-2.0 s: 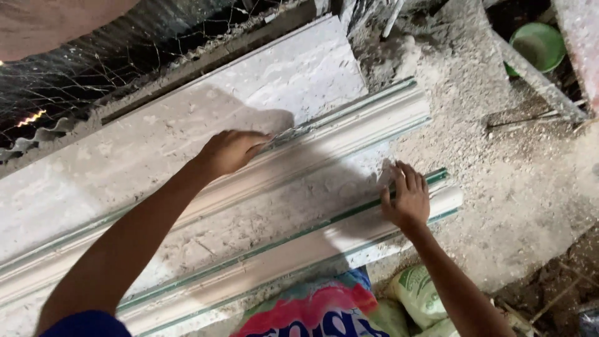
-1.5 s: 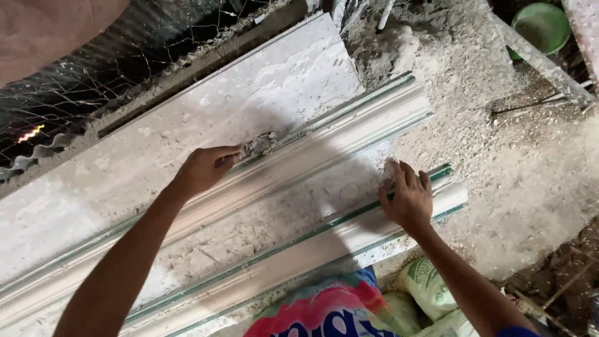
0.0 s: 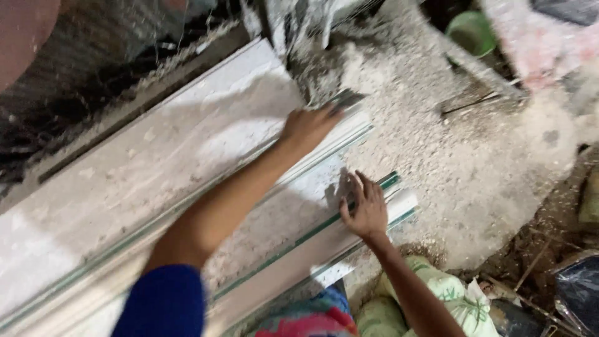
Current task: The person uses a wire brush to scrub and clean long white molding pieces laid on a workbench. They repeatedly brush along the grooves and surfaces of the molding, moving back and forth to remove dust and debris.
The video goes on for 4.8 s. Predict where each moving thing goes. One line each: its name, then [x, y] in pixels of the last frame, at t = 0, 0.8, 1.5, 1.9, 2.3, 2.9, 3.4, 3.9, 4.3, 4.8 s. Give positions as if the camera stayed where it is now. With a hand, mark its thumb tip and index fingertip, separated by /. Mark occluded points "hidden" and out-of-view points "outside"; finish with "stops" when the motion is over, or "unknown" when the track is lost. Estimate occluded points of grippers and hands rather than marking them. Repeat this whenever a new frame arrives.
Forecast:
metal putty knife: [343, 101] [302, 84] [174, 310] outside outside outside outside outside outside outside
small translucent scraper card: [348, 189] [349, 190] [336, 191] [194, 305] outside hidden hidden hidden hidden hidden
left hand: [320, 126]/[338, 113] [288, 93]/[293, 92] [184, 334]/[186, 326] outside outside outside outside outside outside outside
right hand: [341, 201]/[349, 175] [346, 201]/[353, 178] [335, 196]/[341, 178] [201, 299]/[195, 300] outside outside outside outside outside outside

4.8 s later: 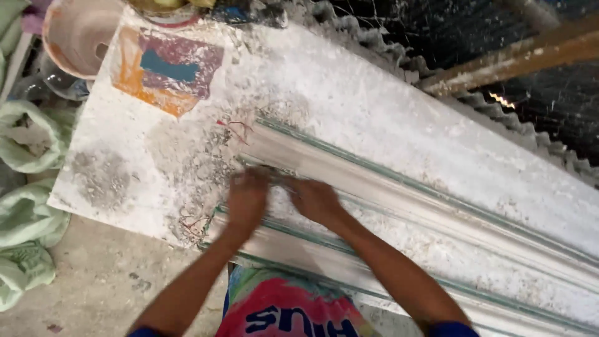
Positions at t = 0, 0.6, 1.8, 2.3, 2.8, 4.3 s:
metal putty knife: [279, 176] [247, 173] [283, 172] [324, 187] [334, 191] [452, 240]
small translucent scraper card: hidden hidden [432, 271] [434, 269] [436, 271] [542, 315]
left hand: [263, 186]/[266, 182] [251, 201]/[232, 185] [265, 177]/[277, 172] [304, 192]/[318, 187] [313, 195]/[326, 193] [448, 245]/[450, 235]
right hand: [294, 194]/[287, 182] [262, 220]/[267, 189] [435, 283]/[443, 274] [437, 282]/[446, 272] [438, 283]/[448, 273] [546, 323]/[553, 315]

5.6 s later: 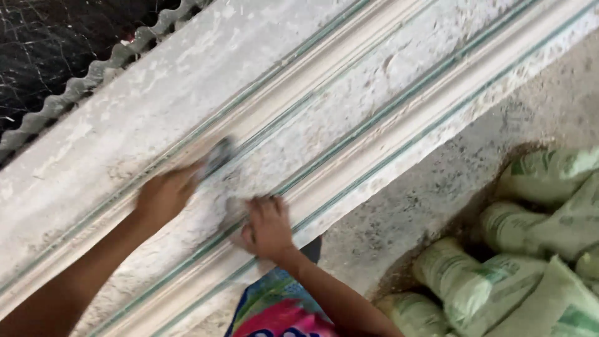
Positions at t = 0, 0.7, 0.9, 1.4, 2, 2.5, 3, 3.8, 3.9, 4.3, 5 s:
metal putty knife: [214, 159] [296, 93] [319, 73] [350, 72] [398, 13] outside outside outside outside outside outside
small translucent scraper card: [239, 210] [486, 81] [572, 42] outside outside outside outside outside outside outside outside
left hand: [201, 178]/[209, 162] [284, 109]/[288, 97] [307, 88]/[308, 78] [324, 98]/[351, 78] [393, 30]/[398, 17] outside outside outside outside outside outside
right hand: [245, 229]/[246, 204] [482, 76]/[480, 65] [575, 39]/[568, 28] outside outside outside outside outside outside outside outside

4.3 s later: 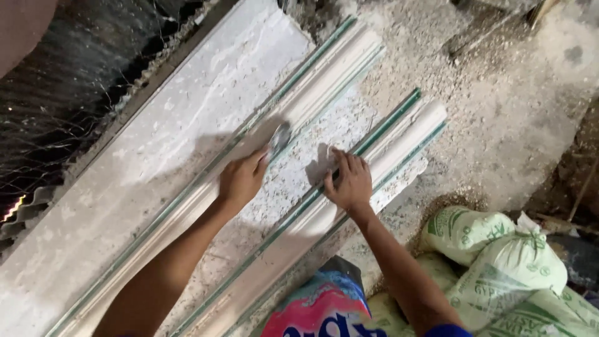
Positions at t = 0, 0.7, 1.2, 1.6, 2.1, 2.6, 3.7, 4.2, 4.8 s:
metal putty knife: [277, 142] [281, 141] [281, 136] [309, 108] [288, 131] [312, 110] [381, 50] [258, 203] outside
small translucent scraper card: [331, 159] [329, 165] [331, 163] [327, 164] [331, 166] [334, 170] [330, 158] [327, 164] [222, 315]
left hand: [259, 167]/[263, 158] [266, 161]/[270, 152] [265, 156]/[271, 146] [297, 135]/[301, 125] [276, 149]/[280, 139] [301, 126]/[302, 120] [364, 72]/[371, 75] [263, 229]/[251, 214] outside
right hand: [325, 175]/[331, 153] [325, 175]/[330, 153] [329, 175]/[333, 154] [325, 175]/[331, 155] [327, 175]/[333, 152] [327, 182]/[334, 157] [327, 172]/[332, 149] [328, 176]/[331, 152] [226, 317]/[219, 306]

